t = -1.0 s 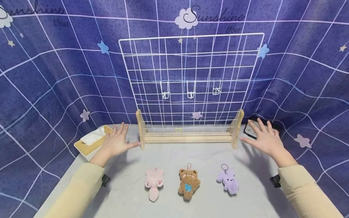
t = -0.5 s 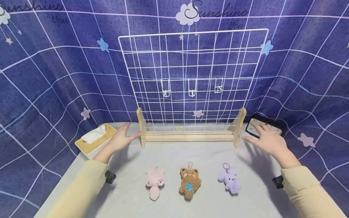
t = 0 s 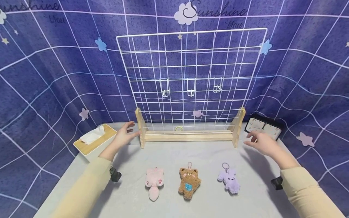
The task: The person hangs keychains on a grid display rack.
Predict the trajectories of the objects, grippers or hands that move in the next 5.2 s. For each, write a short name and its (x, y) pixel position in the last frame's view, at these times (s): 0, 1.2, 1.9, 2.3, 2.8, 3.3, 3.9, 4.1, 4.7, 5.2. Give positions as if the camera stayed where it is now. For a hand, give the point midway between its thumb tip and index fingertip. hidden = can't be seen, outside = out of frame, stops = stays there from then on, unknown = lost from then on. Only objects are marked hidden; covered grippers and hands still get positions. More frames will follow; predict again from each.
purple plush bunny keychain: (230, 180) (230, 180) (230, 179) (230, 180) (230, 180) (230, 179) (230, 175) (227, 170) (218, 151) (221, 136)
right hand: (241, 140) (222, 160) (223, 162) (223, 163) (226, 163) (227, 162) (225, 156) (224, 152) (222, 139) (223, 124)

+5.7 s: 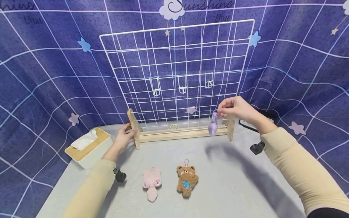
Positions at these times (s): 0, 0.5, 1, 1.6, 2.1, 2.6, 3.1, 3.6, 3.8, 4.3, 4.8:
purple plush bunny keychain: (213, 126) (210, 118) (212, 110) (210, 105) (209, 104) (208, 103) stops
right hand: (215, 111) (212, 102) (214, 92) (212, 86) (211, 85) (210, 84) (210, 83) (213, 85) (215, 88) (218, 100) (214, 115)

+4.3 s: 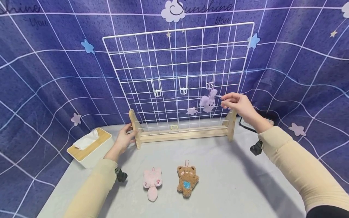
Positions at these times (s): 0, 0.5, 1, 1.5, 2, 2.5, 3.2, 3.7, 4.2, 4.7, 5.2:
right hand: (218, 101) (214, 116) (206, 126) (197, 136) (189, 147) (186, 156) (185, 160) (184, 160) (185, 159) (184, 156) (183, 152)

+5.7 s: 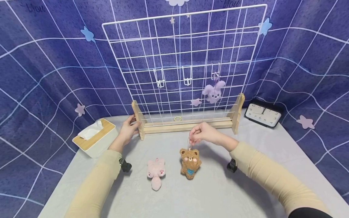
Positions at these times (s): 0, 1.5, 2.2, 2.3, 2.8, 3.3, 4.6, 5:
brown plush bear keychain: (190, 163) (190, 130) (189, 118) (189, 116) (187, 110) (188, 106) (187, 103) (187, 102)
right hand: (186, 139) (187, 111) (187, 96) (187, 94) (185, 86) (186, 84) stops

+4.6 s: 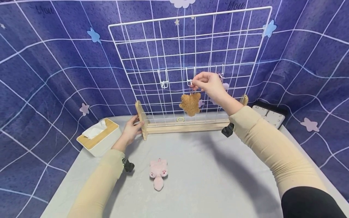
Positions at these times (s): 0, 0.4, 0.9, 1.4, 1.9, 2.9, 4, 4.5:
right hand: (189, 81) (189, 82) (191, 88) (190, 99) (184, 114) (166, 139) (156, 157) (156, 158)

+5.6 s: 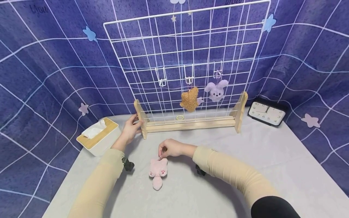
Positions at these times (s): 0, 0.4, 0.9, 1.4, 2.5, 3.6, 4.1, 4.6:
pink plush animal keychain: (158, 171) (158, 171) (159, 170) (159, 169) (158, 135) (159, 108) (158, 104) (159, 103)
right hand: (157, 158) (156, 156) (156, 152) (155, 150) (153, 120) (154, 88) (155, 84) (155, 83)

